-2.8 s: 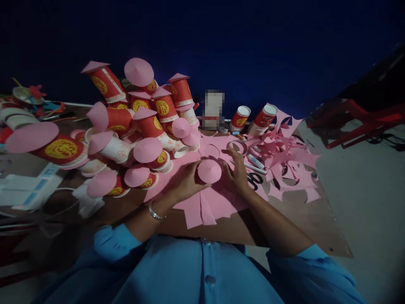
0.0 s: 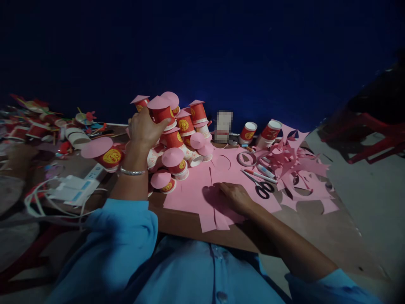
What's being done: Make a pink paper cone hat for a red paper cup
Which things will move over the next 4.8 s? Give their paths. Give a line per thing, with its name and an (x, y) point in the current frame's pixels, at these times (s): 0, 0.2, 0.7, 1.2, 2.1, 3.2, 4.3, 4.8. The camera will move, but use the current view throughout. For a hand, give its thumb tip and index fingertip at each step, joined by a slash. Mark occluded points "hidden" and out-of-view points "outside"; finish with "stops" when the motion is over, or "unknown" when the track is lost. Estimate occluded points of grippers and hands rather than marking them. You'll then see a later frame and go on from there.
pink paper sheet: (214, 188) (214, 188) (214, 188) (214, 188) (214, 188) (227, 189) (232, 186) (229, 189)
left hand: (170, 120)/(151, 113) (171, 121)/(154, 117) (169, 122)/(156, 121) (167, 125)/(156, 117) (219, 195)/(220, 192) (215, 180)/(215, 164) (218, 176)/(223, 162) (214, 182)/(224, 170)
right hand: (219, 192)/(213, 189) (220, 192)/(213, 189) (221, 193)/(214, 189) (221, 192)/(216, 191) (260, 167)/(259, 167) (246, 178)/(244, 176) (268, 176)/(264, 172) (248, 167)/(246, 157)

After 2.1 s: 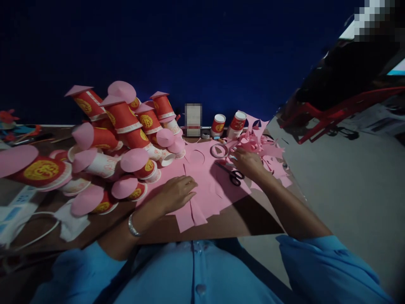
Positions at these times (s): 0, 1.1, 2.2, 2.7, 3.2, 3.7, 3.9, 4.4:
pink paper sheet: (200, 184) (203, 184) (207, 180) (203, 184) (200, 183) (197, 183) (195, 184) (197, 187)
left hand: (194, 192)/(196, 189) (190, 177)/(188, 161) (192, 173)/(196, 158) (189, 180)/(197, 166) (184, 177)/(189, 166) (179, 172)/(184, 161) (174, 175)/(178, 163) (179, 180)/(183, 171)
right hand: (231, 158)/(231, 158) (219, 171)/(217, 169) (238, 165)/(236, 162) (220, 160)/(218, 150) (212, 151)/(214, 142) (223, 167)/(220, 162) (227, 171)/(225, 167) (223, 167)/(214, 159)

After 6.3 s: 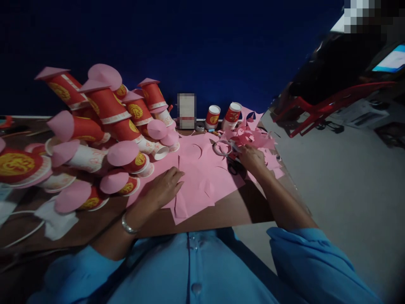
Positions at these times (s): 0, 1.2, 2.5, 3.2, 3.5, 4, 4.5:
thin tape roll: hidden (221, 147) (190, 175) stops
white marker pen: hidden hidden (238, 161) (238, 161) (240, 161) (240, 158) (205, 178)
red marker cap: hidden hidden hidden (231, 156) (232, 156) (216, 164) (192, 176)
left hand: (181, 181)/(184, 175) (186, 177)/(191, 171) (173, 168)/(178, 164) (181, 172)/(183, 163) (181, 172)/(182, 162) (180, 170)/(181, 163) (192, 178)/(195, 168)

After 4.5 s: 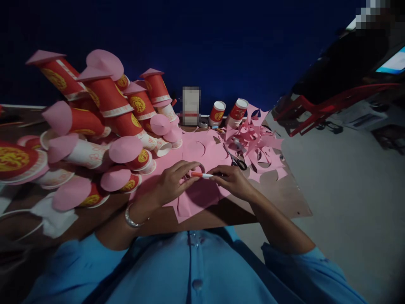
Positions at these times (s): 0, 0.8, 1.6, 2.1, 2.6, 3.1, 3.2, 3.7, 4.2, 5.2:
white marker pen: (211, 177) (214, 174) (241, 167) (239, 157) (216, 150) (201, 150) (199, 151) (197, 151) (217, 163) (223, 182)
red marker cap: (197, 175) (193, 178) (173, 177) hidden hidden hidden hidden hidden hidden hidden
left hand: (197, 177)/(200, 166) (197, 180)/(197, 177) (170, 179)/(173, 177) (193, 180)/(190, 162) (194, 181)/(190, 166) stops
right hand: (209, 176)/(207, 176) (214, 175)/(208, 173) (241, 165)/(238, 165) (237, 154)/(239, 158) (213, 146)/(215, 152) (196, 147)/(200, 150) (194, 148)/(199, 150) (195, 148)/(197, 151) (213, 162)/(212, 164) (216, 183)/(211, 178)

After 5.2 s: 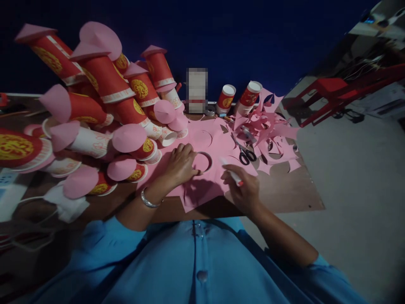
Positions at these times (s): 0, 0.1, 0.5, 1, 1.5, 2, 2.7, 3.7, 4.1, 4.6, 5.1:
white marker pen: (232, 174) (245, 163) (205, 152) (203, 152) (196, 148) (185, 141) (188, 142) (184, 168) (186, 169) (187, 155) (186, 154)
left hand: (197, 171)/(195, 158) (196, 168)/(195, 159) (194, 169)/(194, 160) (195, 159)/(196, 152) (194, 147)/(198, 151) (191, 144)/(189, 143) (192, 147)/(191, 145) (186, 169)/(186, 169) (189, 171)/(188, 170) (193, 157)/(191, 156) (192, 157)/(189, 157)
right hand: (225, 174)/(219, 169) (235, 166)/(228, 158) (203, 171)/(197, 150) (204, 169)/(197, 154) (205, 169)/(197, 149) (203, 170)/(198, 143) (204, 170)/(199, 143) (204, 169)/(199, 146) stops

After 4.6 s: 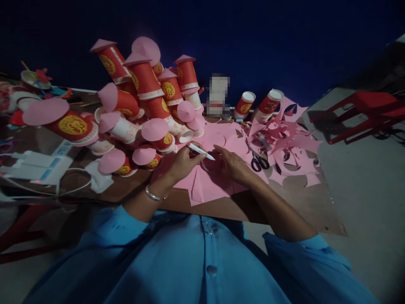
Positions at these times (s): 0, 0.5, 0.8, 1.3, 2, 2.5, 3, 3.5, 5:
white marker pen: (201, 151) (200, 151) (200, 152) (200, 156) (224, 175) (215, 182) (210, 179) (214, 177) (255, 173)
left hand: (206, 154)/(204, 153) (205, 154)/(202, 154) (205, 155)/(203, 153) (203, 157)/(203, 155) (210, 156)/(220, 148) (208, 164)/(220, 153) stops
right hand: (218, 167)/(212, 146) (217, 169)/(210, 146) (218, 169)/(209, 147) (219, 168)/(210, 147) (227, 179)/(222, 176) (217, 188)/(213, 182) (213, 184)/(208, 178) (220, 183)/(215, 180) (269, 180)/(263, 177)

